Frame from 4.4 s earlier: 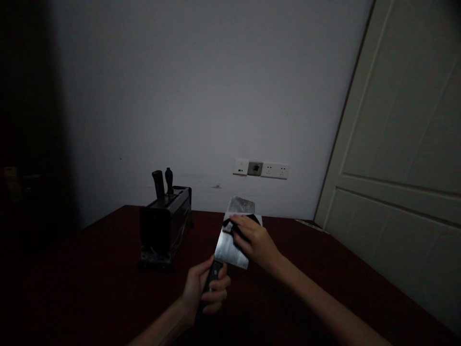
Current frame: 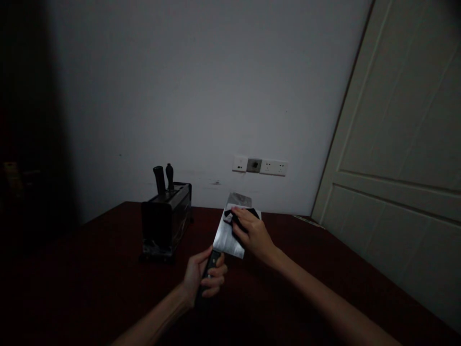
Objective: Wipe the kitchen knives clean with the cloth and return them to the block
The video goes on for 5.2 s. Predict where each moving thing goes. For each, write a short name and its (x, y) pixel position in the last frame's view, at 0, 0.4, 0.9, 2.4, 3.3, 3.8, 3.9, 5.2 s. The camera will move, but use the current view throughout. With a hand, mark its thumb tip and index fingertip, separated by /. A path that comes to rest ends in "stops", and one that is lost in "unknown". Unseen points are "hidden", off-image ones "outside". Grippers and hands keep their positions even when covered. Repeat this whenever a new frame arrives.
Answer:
black and white cloth: (241, 215) (244, 213) (234, 235) (235, 219) (242, 219) (250, 208) (249, 210) (244, 205)
right hand: (233, 228)/(226, 216) (238, 224)/(230, 212) (229, 251)/(219, 234) (229, 233)/(220, 220) (237, 234)/(228, 222) (246, 216)/(239, 204) (243, 221)/(236, 209) (236, 212)/(229, 203)

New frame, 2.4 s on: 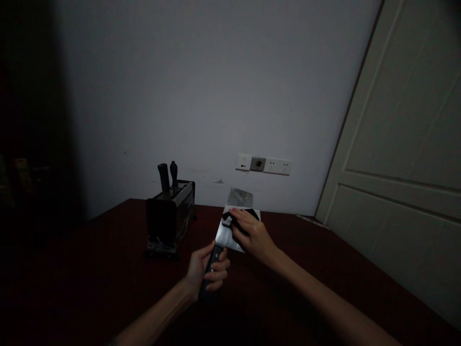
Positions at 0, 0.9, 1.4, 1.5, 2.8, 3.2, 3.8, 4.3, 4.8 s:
steel cleaver with black handle: (230, 235) (230, 234) (235, 239) (235, 239) (238, 243) (237, 237) (240, 244) (236, 239) (229, 231)
black and white cloth: (240, 217) (247, 217) (255, 206) (254, 209) (249, 203) (237, 240) (249, 199) (259, 199) (251, 232)
left hand: (218, 244)/(220, 259) (218, 243)/(219, 259) (222, 246)/(223, 264) (221, 246)/(223, 264) (226, 250)/(228, 269) (223, 250)/(225, 267) (226, 252)/(228, 271) (222, 246)/(225, 265) (217, 242)/(220, 257)
right hand: (234, 231)/(225, 218) (242, 232)/(233, 220) (251, 214)/(244, 202) (248, 220)/(241, 207) (241, 210)/(234, 202) (232, 258)/(222, 241) (245, 205)/(239, 197) (256, 204)/(251, 195) (250, 246)/(243, 227)

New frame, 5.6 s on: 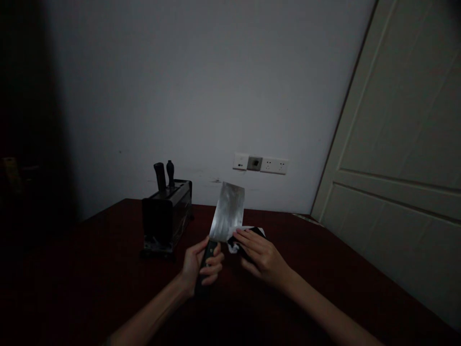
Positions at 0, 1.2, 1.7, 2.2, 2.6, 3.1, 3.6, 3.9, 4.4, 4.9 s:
steel cleaver with black handle: (224, 226) (216, 219) (222, 213) (225, 209) (230, 211) (245, 217) (244, 226) (243, 228) (240, 231) (238, 232)
black and white cloth: (245, 239) (241, 270) (241, 270) (241, 270) (241, 270) (241, 270) (222, 228) (215, 211) (242, 212) (249, 227)
left hand: (213, 237)/(215, 254) (219, 232)/(225, 240) (227, 228)/(231, 231) (234, 232)/(234, 232) (228, 230)/(241, 233) (236, 266)/(241, 263) unknown
right hand: (243, 260)/(232, 242) (247, 244)/(243, 251) (232, 229)/(222, 241) (233, 227)/(221, 248) (241, 226)/(232, 247) (257, 231)/(254, 252) (257, 238)/(257, 262) (255, 241)/(256, 263) (252, 243)/(254, 266) (251, 246)/(251, 268)

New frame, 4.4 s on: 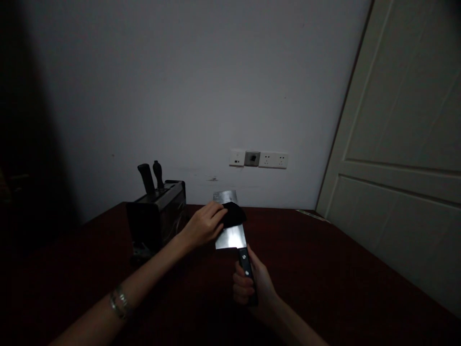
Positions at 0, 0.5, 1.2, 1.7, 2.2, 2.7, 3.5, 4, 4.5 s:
steel cleaver with black handle: (233, 235) (231, 235) (228, 240) (226, 241) (227, 241) (229, 236) (234, 230) (230, 234) (230, 234)
black and white cloth: (231, 214) (237, 232) (231, 213) (226, 202) (229, 208) (230, 208) (239, 226) (229, 198) (231, 199)
left hand: (222, 224)/(230, 213) (238, 243)/(251, 238) (239, 224)/(247, 211) (233, 207)/(238, 196) (235, 215)/(242, 203) (235, 218)/(244, 204) (242, 234)/(253, 218) (234, 207)/(241, 193) (239, 205)/(245, 193)
right hand: (246, 247)/(246, 274) (246, 249)/(244, 276) (243, 251)/(244, 283) (242, 254)/(242, 288) (243, 253)/(243, 285) (245, 248)/(248, 283) (250, 245)/(250, 276) (247, 247)/(248, 281) (248, 246)/(248, 281)

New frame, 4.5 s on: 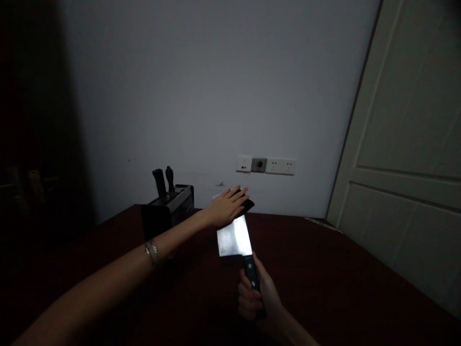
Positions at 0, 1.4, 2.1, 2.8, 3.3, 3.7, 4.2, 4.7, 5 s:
steel cleaver with black handle: (236, 238) (234, 238) (241, 235) (245, 232) (242, 232) (242, 231) (238, 237) stops
black and white cloth: (238, 205) (231, 197) (234, 205) (241, 217) (248, 234) (250, 232) (242, 206) (231, 193) (225, 193)
left hand: (244, 211)/(251, 199) (234, 204)/(243, 190) (236, 211)/(245, 198) (244, 225)/(254, 210) (255, 248)/(267, 233) (260, 245)/(269, 229) (250, 211)/(256, 202) (237, 190)/(244, 183) (229, 189)/(237, 182)
right hand: (253, 252)/(252, 285) (252, 253)/(254, 287) (257, 251)/(258, 281) (260, 246)/(260, 277) (258, 249)/(257, 277) (259, 248)/(256, 278) (256, 249)/(254, 283) stops

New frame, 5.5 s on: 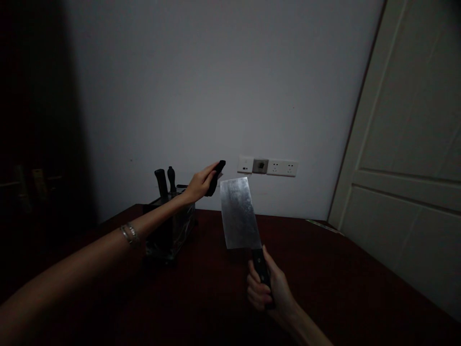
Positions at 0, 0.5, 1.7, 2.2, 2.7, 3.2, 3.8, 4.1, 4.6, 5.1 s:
steel cleaver with black handle: (243, 229) (251, 224) (245, 226) (244, 226) (240, 228) (245, 229) (261, 229) (261, 230) (256, 227) (253, 228)
black and white cloth: (214, 179) (230, 207) (249, 231) (252, 230) (248, 219) (226, 194) (231, 207) (243, 222) (248, 239) (250, 241)
left hand: (216, 174)/(222, 164) (228, 212)/(241, 201) (254, 247)/(270, 232) (259, 248)/(273, 231) (255, 225)/(261, 219) (228, 185)/(234, 178) (233, 201)/(241, 192) (246, 225)/(256, 217) (251, 246)/(265, 239) (254, 247)/(269, 245)
right hand: (262, 247)/(262, 280) (267, 244)/(268, 275) (264, 246)/(262, 277) (264, 246)/(262, 278) (260, 246)/(252, 272) (254, 250)/(245, 264) (250, 249)/(257, 259) (247, 254)/(257, 264) (245, 257)/(253, 263) (243, 261)/(249, 264)

